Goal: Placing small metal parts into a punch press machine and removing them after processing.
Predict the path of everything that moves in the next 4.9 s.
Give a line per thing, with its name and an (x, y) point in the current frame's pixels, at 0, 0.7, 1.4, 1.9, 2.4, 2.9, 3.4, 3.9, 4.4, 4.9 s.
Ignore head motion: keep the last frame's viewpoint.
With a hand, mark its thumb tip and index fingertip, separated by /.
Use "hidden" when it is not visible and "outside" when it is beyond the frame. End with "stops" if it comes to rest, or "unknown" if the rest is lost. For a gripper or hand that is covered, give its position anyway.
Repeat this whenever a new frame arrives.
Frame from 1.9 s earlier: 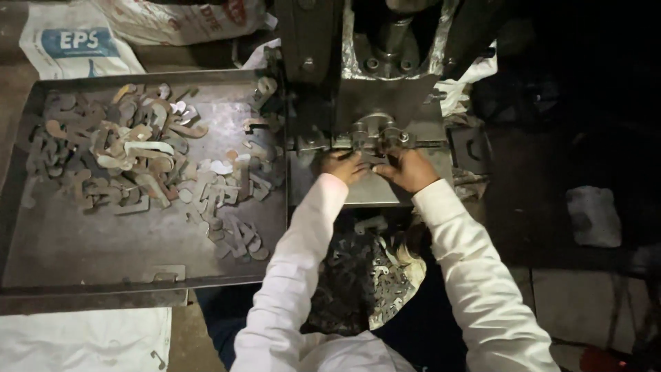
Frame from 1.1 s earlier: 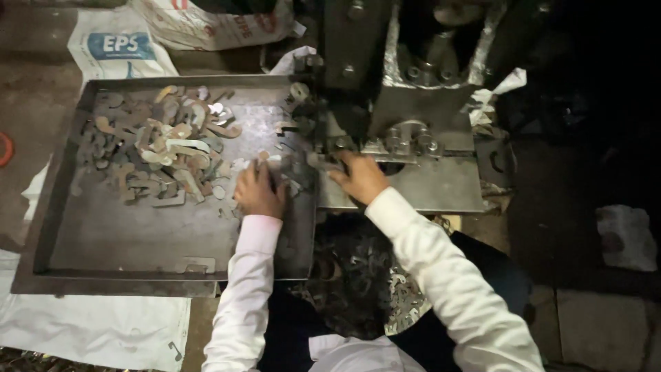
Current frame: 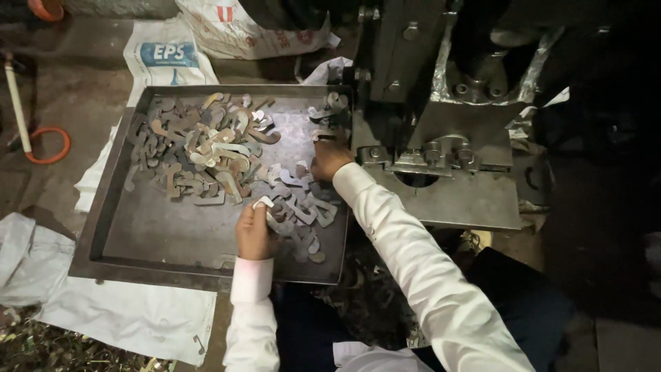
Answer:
silver hook-shaped metal part: (264, 207) (296, 207) (345, 199) (358, 174) (426, 170) (418, 166) (421, 161) hidden hidden hidden
shiny hook-shaped metal part: hidden hidden hidden hidden hidden (315, 176) (377, 179) (421, 170) (390, 202) (321, 117)
left hand: (263, 205)/(270, 201) (299, 212)/(297, 205) (343, 207)/(341, 199) (371, 196)/(369, 185) (416, 177)/(422, 171) (327, 172)/(324, 166) (365, 168)/(362, 169) (412, 169)/(412, 167) (321, 204)/(319, 184) (321, 206)/(317, 193)
right hand: (315, 166)/(319, 153) (440, 170)/(439, 163) (436, 160)/(446, 145) (430, 169)/(445, 153) (430, 191)/(441, 166) (436, 167)/(449, 162) (433, 169)/(448, 163) (429, 174)/(443, 161) (400, 213)/(404, 193) (334, 144)/(346, 118)

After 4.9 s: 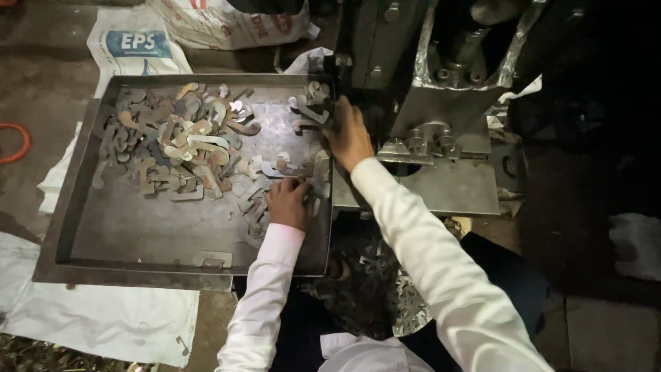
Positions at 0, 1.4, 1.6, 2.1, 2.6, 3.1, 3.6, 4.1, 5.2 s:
silver hook-shaped metal part: hidden hidden (295, 184) (286, 166) (411, 162) (407, 157) (411, 157) (409, 222) hidden
grey hook-shaped metal part: hidden hidden hidden hidden hidden hidden (298, 173) (414, 157) (409, 166)
left hand: (312, 201)/(308, 188) (326, 188)/(327, 184) (301, 195)/(304, 184) (290, 182)/(285, 175) (397, 166)/(402, 162) (366, 172)/(379, 160) (307, 175)/(303, 167) (407, 163)/(414, 153) (291, 172)/(283, 165)
right hand: (325, 138)/(336, 110) (434, 173)/(440, 159) (427, 160)/(434, 152) (423, 154)/(434, 146) (425, 185)/(429, 161) (420, 161)/(438, 150) (422, 160)/(434, 150) (423, 171)/(430, 153) (421, 174)/(429, 156)

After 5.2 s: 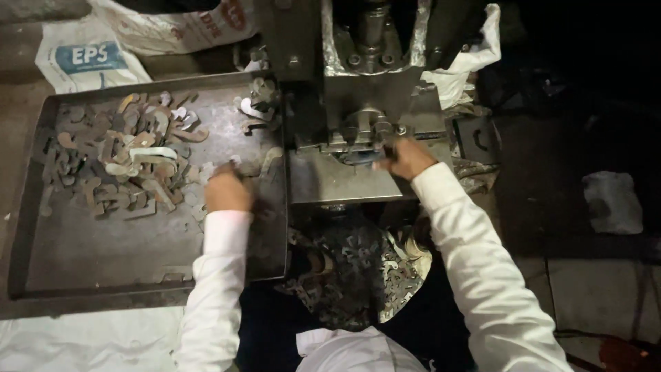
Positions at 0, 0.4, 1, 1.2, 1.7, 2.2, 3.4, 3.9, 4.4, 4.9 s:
grey hook-shaped metal part: (240, 167) (359, 157) (364, 144) (361, 148) (361, 148) hidden hidden hidden hidden hidden
rusty hook-shaped metal part: hidden (230, 170) (230, 170) (237, 173) (263, 159) (366, 147) hidden hidden hidden hidden
grey hook-shaped metal part: hidden hidden hidden hidden hidden hidden (370, 153) (362, 152) (368, 149) (367, 202)
silver hook-shaped metal part: hidden hidden hidden hidden hidden hidden (224, 171) (224, 171) (243, 168) (365, 156)
left hand: (246, 176)/(238, 170) (339, 153)/(345, 153) (306, 168)/(303, 161) (250, 175)/(244, 165) (265, 160)/(264, 154) (362, 160)/(369, 148) (356, 158)/(360, 151) (281, 163)/(282, 161) (247, 168)/(237, 165) (349, 152)/(347, 148)
right hand: (376, 163)/(383, 144) (362, 176)/(368, 151) (381, 144)/(392, 136) (378, 145)/(391, 138) (378, 151)/(391, 142) (374, 152)/(384, 137) (379, 158)/(385, 154) (378, 150)/(387, 140) (380, 147)/(393, 137) (381, 177)/(385, 146)

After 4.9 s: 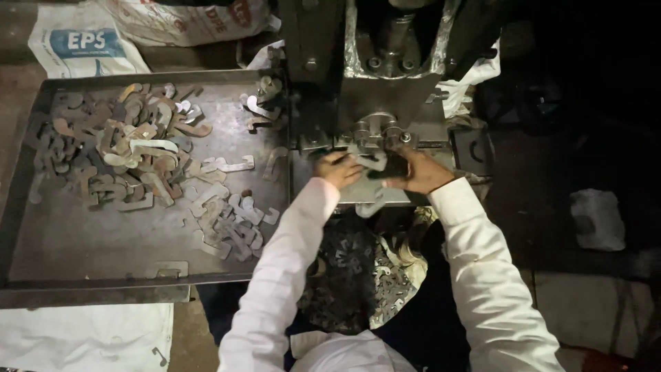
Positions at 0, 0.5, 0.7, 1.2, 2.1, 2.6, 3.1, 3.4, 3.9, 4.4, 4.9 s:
silver hook-shaped metal part: (369, 161) (367, 155) (366, 153) (391, 164) hidden hidden hidden hidden hidden hidden hidden
silver hook-shaped metal part: (234, 165) (234, 165) (241, 169) (342, 161) (366, 151) (374, 190) hidden hidden hidden hidden hidden
dull curved metal part: (275, 160) (275, 160) (275, 160) (275, 160) (277, 159) (353, 161) (361, 158) (367, 156) (378, 152) hidden hidden
grey hook-shaped metal part: hidden hidden hidden hidden hidden hidden (206, 178) (203, 176) (223, 157) (346, 171) (369, 163)
left hand: (352, 157)/(351, 152) (303, 165)/(300, 168) (240, 173)/(241, 167) (338, 166)/(337, 161) (274, 155)/(267, 160) (347, 160)/(344, 153) (351, 166)/(349, 164) (215, 176)/(184, 176) (242, 173)/(223, 166) (340, 176)/(341, 169) (344, 194)/(342, 184)
right hand: (385, 182)/(390, 152) (383, 155)/(394, 146) (382, 155)/(395, 150) (386, 166)/(395, 150) (381, 153)/(397, 140) (386, 183)/(392, 153) (383, 158)/(399, 151) (380, 160)/(397, 146) (370, 170)/(376, 152) (354, 184)/(367, 171) (380, 165)/(389, 157)

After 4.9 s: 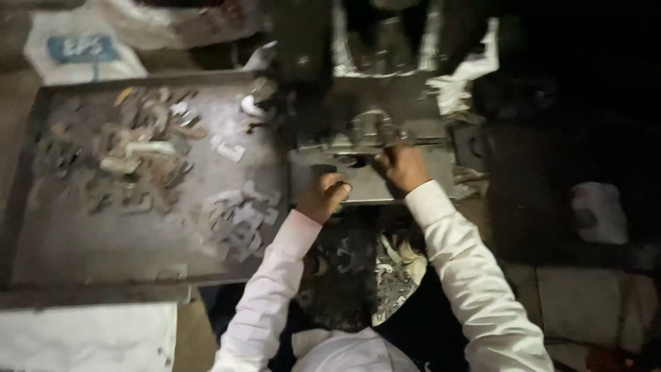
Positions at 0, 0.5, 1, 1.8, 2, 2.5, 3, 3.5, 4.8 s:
grey hook-shaped metal part: hidden (235, 183) (243, 169) (363, 148) (366, 143) (367, 147) (366, 199) hidden hidden
dark hook-shaped metal part: hidden hidden hidden hidden hidden (220, 152) (369, 150) (364, 143) hidden
left hand: (343, 184)/(340, 174) (240, 193)/(237, 176) (247, 171)/(241, 161) (350, 159)/(346, 154) (265, 165)/(256, 165) (232, 156)/(225, 154) (359, 157)/(364, 151) (271, 177)/(256, 174) (286, 172)/(286, 167)
right hand: (378, 155)/(387, 147) (385, 145)/(392, 135) (382, 149)/(395, 141) (380, 149)/(391, 138) (382, 148)/(391, 137) (377, 149)/(392, 135) (379, 165)/(387, 145) (377, 148)/(390, 139) (377, 147)/(390, 137)

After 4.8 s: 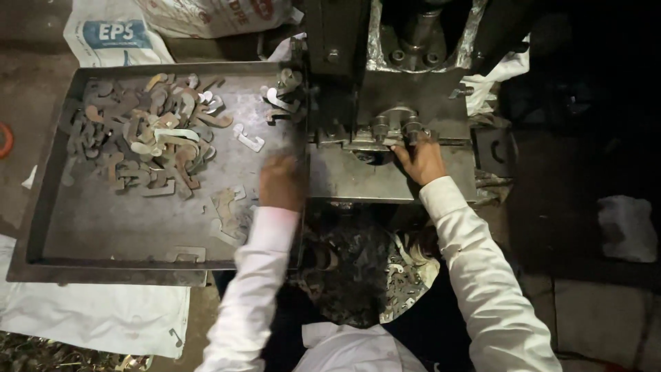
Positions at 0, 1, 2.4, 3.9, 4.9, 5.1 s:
grey hook-shaped metal part: (380, 146) (388, 162) hidden hidden hidden hidden
dark hook-shaped metal part: hidden (260, 155) (379, 146) hidden hidden hidden
grey hook-shaped metal part: hidden hidden (272, 175) (388, 198) hidden hidden
silver hook-shaped metal part: hidden hidden hidden (388, 154) (387, 146) (405, 157)
shiny hook-shaped metal part: hidden hidden hidden hidden (293, 155) (361, 155)
left hand: (302, 168)/(303, 164) (270, 168)/(264, 166) (285, 176)/(272, 172) (372, 152)/(370, 146) (294, 160)/(291, 158) (347, 151)/(351, 149)
right hand: (394, 148)/(407, 138) (388, 177)/(394, 154) (389, 146)/(413, 132) (397, 177)/(406, 148) (396, 151)/(411, 144) (400, 173)/(404, 144)

